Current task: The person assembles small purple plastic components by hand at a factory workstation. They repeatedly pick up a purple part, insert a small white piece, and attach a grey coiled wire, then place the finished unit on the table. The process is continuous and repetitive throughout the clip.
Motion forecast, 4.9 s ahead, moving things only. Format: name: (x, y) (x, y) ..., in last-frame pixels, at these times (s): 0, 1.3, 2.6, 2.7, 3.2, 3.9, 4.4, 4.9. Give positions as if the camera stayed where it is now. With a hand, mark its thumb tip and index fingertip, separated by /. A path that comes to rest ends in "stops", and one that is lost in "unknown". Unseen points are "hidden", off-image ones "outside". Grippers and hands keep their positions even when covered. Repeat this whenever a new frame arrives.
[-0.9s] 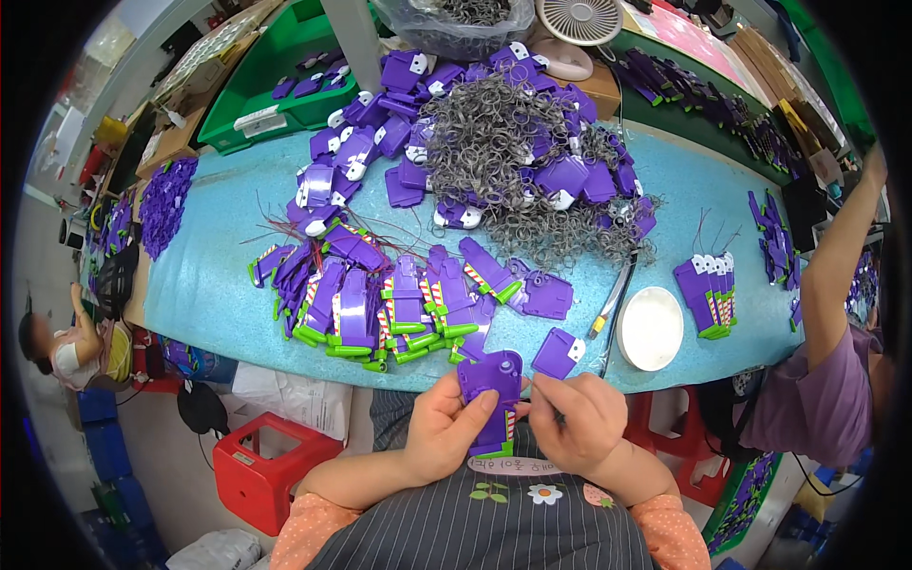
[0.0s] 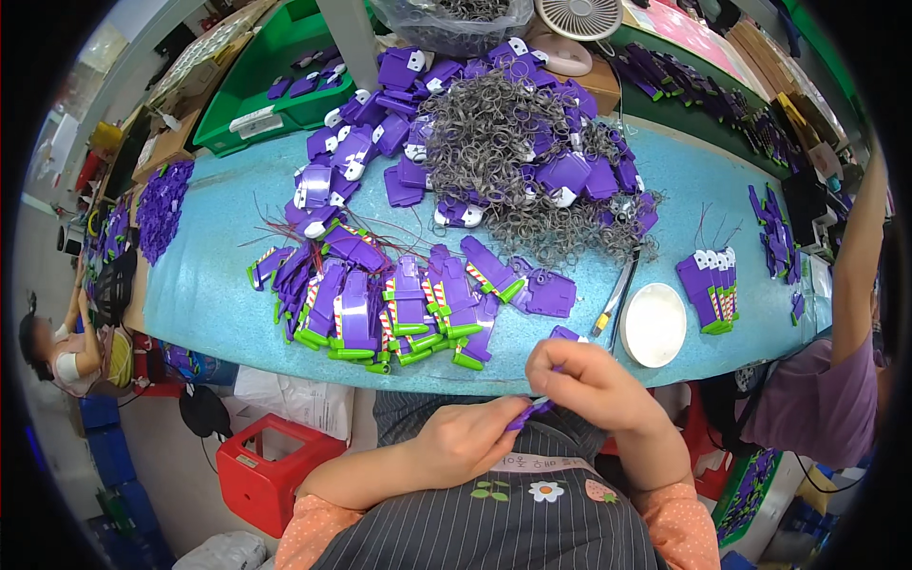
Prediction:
purple toy body with green base and striped edge: (529, 415) (501, 402) (492, 360) (510, 347) (521, 337) (528, 410) (551, 405) (554, 461)
grey coiled wire spring: hidden hidden hidden (550, 319) (605, 329) (663, 340) (583, 393) (583, 461)
left hand: (517, 426)/(524, 398) (499, 399)/(508, 370) (494, 352)/(496, 318) (505, 335)/(511, 304) (522, 331)/(528, 304) (528, 408)/(540, 378) (548, 415)/(565, 380) (542, 470)/(561, 454)
right hand: (534, 383)/(535, 383) (556, 355)/(563, 333) (567, 303)/(576, 304) (567, 325)/(569, 321) (591, 336)/(608, 314) (675, 352)/(682, 354) (599, 401)/(599, 396) (599, 450)/(593, 441)

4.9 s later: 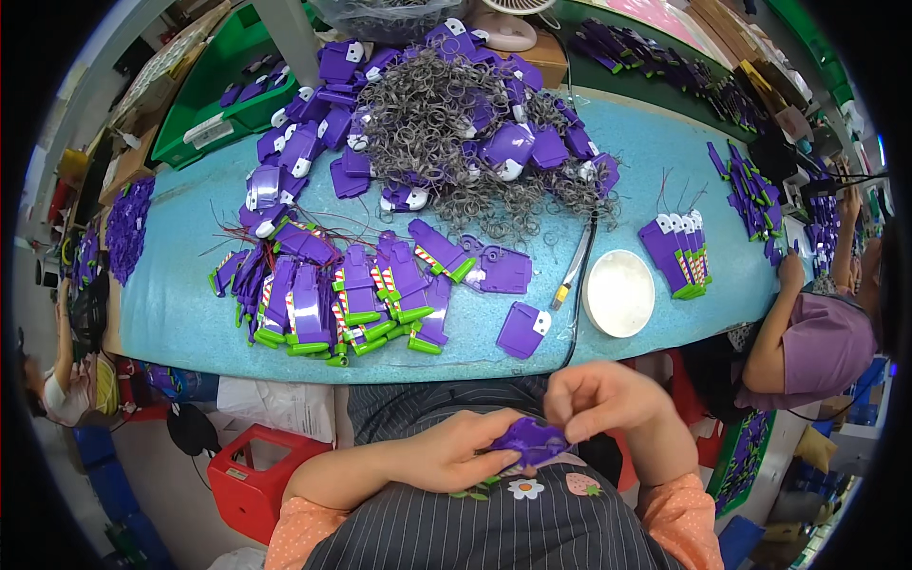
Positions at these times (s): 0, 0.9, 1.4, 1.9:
purple toy body with green base and striped edge: (524, 443) (490, 443) (497, 436) (492, 416)
purple cover plate with white corner: (523, 329) (503, 406) (514, 409) (497, 396)
left hand: (512, 453)/(531, 435) (498, 439)/(509, 397) (498, 432)/(503, 410) (488, 412)/(491, 388)
right hand: (567, 428)/(562, 418) (514, 406)/(508, 382) (529, 404)/(527, 389) (513, 415)/(525, 370)

